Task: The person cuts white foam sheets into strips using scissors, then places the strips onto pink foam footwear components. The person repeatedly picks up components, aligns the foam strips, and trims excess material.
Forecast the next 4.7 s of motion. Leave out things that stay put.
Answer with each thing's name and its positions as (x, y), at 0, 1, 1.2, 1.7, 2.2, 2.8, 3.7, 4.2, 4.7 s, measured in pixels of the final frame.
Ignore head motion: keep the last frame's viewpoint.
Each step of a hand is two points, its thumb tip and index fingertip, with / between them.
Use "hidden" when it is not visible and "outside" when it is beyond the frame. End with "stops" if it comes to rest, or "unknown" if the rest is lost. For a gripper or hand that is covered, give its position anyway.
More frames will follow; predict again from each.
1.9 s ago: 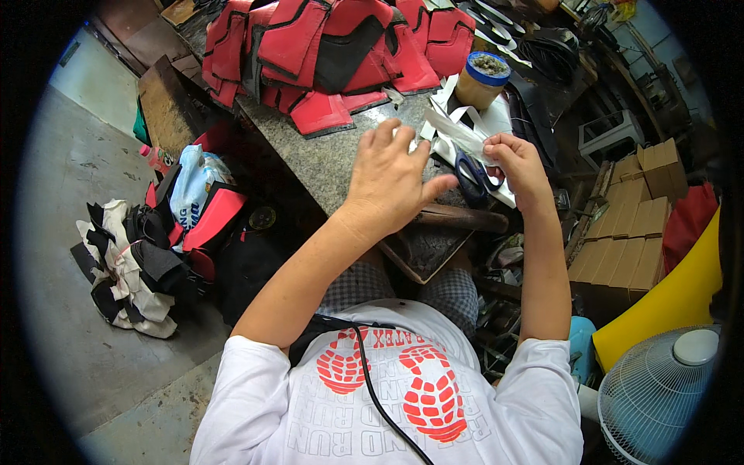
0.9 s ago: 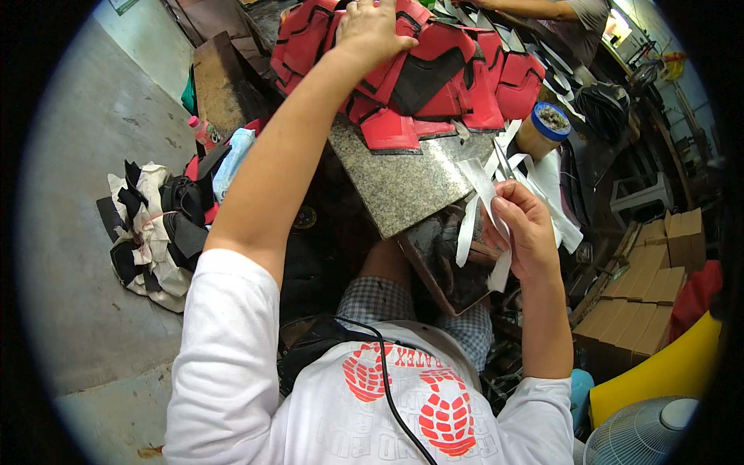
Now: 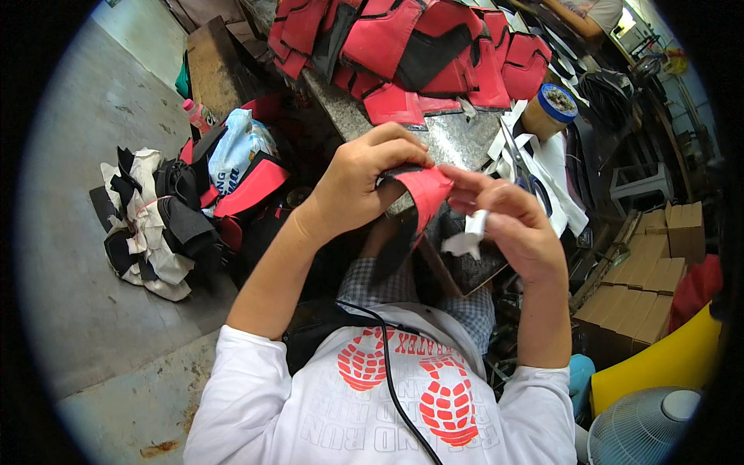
pink shoe component with black trim: (418, 200) (397, 205) (403, 210) (412, 196) (404, 211) (401, 214) (413, 219) (437, 241) (431, 244)
white foam strip: (470, 232) (472, 242) (458, 264) (449, 239) (475, 218) (427, 238) (434, 254) (460, 300) (455, 298)
left hand: (402, 181)/(429, 157) (380, 201)/(386, 179) (396, 207)/(396, 182) (438, 241)/(410, 200) (396, 213)/(397, 195) (407, 228)/(393, 197) (416, 253)/(398, 198) (446, 304)/(433, 227) (438, 301)/(427, 230)
right hand: (490, 218)/(479, 212) (482, 246)/(486, 237) (459, 254)/(464, 242) (458, 223)/(451, 214) (479, 229)/(485, 224) (437, 233)/(438, 234) (451, 252)/(451, 245) (484, 327)/(442, 261) (501, 308)/(432, 260)

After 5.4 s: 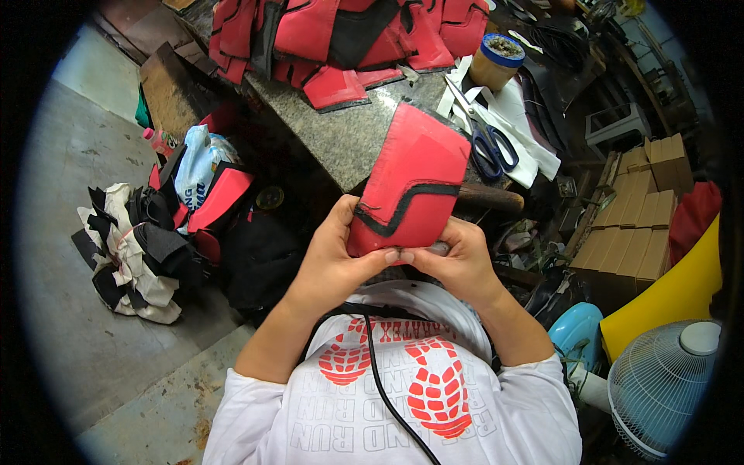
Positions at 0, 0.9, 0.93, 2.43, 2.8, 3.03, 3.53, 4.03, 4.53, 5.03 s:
blue-handled scissors: (485, 139) (485, 139) (485, 139) (485, 139) (485, 139) (482, 140) (501, 199) (462, 251) (444, 188) (457, 180)
wooden-handled hammer: (485, 195) (466, 187) (473, 177) (434, 128) (448, 183) (458, 191) stops
pink shoe component with black trim: (409, 186) (357, 154) (357, 155) (367, 151) (351, 140) (366, 134) (359, 145) (381, 158) (346, 170) (362, 192)
white foam strip: (432, 249) (390, 152) (382, 151) (394, 150) (375, 134) (392, 126) (382, 130) (392, 147) (362, 156) (379, 180)
left hand: (395, 257)/(380, 212) (337, 134)/(326, 101) (339, 134)/(330, 103) (341, 127)/(336, 101) (327, 120)/(324, 99) (341, 112)/(335, 88) (329, 125)/(320, 106) (353, 143)/(345, 125) (322, 155)/(321, 131) (334, 169)/(329, 143)
right hand: (406, 253)/(399, 237) (486, 206)/(486, 181) (495, 202)/(492, 177) (455, 165)/(449, 135) (472, 197)/(466, 170) (495, 158)/(505, 145) (504, 213)/(486, 209) (455, 225)/(423, 232) (435, 218)/(462, 186) (449, 209)/(479, 182)

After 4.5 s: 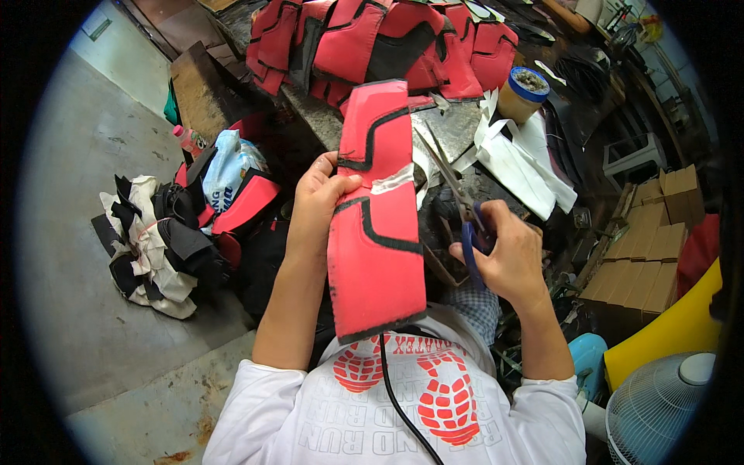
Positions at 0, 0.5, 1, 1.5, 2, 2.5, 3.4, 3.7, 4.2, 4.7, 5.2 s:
blue-handled scissors: (467, 216) (479, 210) (512, 165) stops
pink shoe component with black trim: (377, 192) (391, 215) (398, 198) (567, 131) hidden hidden hidden hidden hidden hidden hidden
white foam strip: (393, 180) (407, 205) (406, 206) (577, 125) hidden hidden hidden hidden hidden hidden hidden
white foam strip: hidden hidden hidden hidden (417, 175) (425, 154) (536, 90) (519, 96) (513, 128) (534, 117) (434, 28)
pink shoe component with black trim: hidden hidden (348, 43) (348, 43) (348, 43) (348, 43) (348, 43) (340, 40) (337, 39) (376, 11) (394, 62)
left hand: (356, 176)/(355, 152) (366, 191)/(364, 165) (373, 182)/(374, 150) (447, 159)/(445, 135) (386, 158)/(392, 138) (411, 144)/(411, 137) (437, 165)/(446, 97) (384, 33)/outside outside outside (356, 39)/(375, 20)
right hand: (456, 244)/(483, 215) (470, 236)/(500, 212) (517, 171)/(531, 162) (576, 144)/(571, 124) (553, 121)/(561, 108) (428, 142)/(420, 146) (548, 78)/(545, 72) (528, 86)/(520, 83) (523, 118)/(514, 117) (545, 105)/(533, 100) (444, 27)/(437, 25)

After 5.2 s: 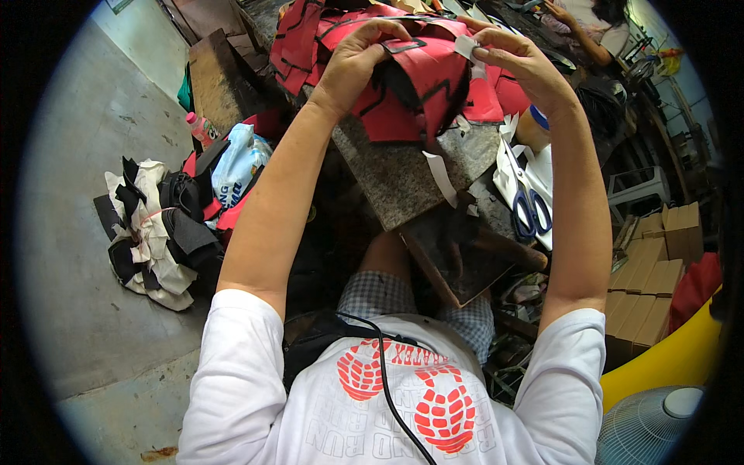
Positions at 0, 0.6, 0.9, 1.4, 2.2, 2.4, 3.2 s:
white foam strip: (467, 50) (499, 80) (494, 71) (497, 58) (524, 45) (518, 61) (454, 187)
pink shoe component with black trim: (424, 79) (445, 101) (450, 112) (463, 125) (502, 106) (483, 95) (407, 200)
pink and black shoe upper: (437, 54) (447, 32) (454, 32) (423, 75) stops
left hand: (389, 50)/(410, 34) (435, 25)/(425, 5) (425, 30)/(412, 3) (416, 44)/(393, 37) (531, 174)/(511, 153) (504, 96)/(508, 92) (416, 176)/(427, 169)
right hand: (478, 50)/(470, 47) (504, 83)/(494, 75) (493, 77)/(483, 72) (500, 59)/(503, 59) (523, 46)/(527, 51) (524, 47)/(539, 39) (464, 189)/(460, 183)

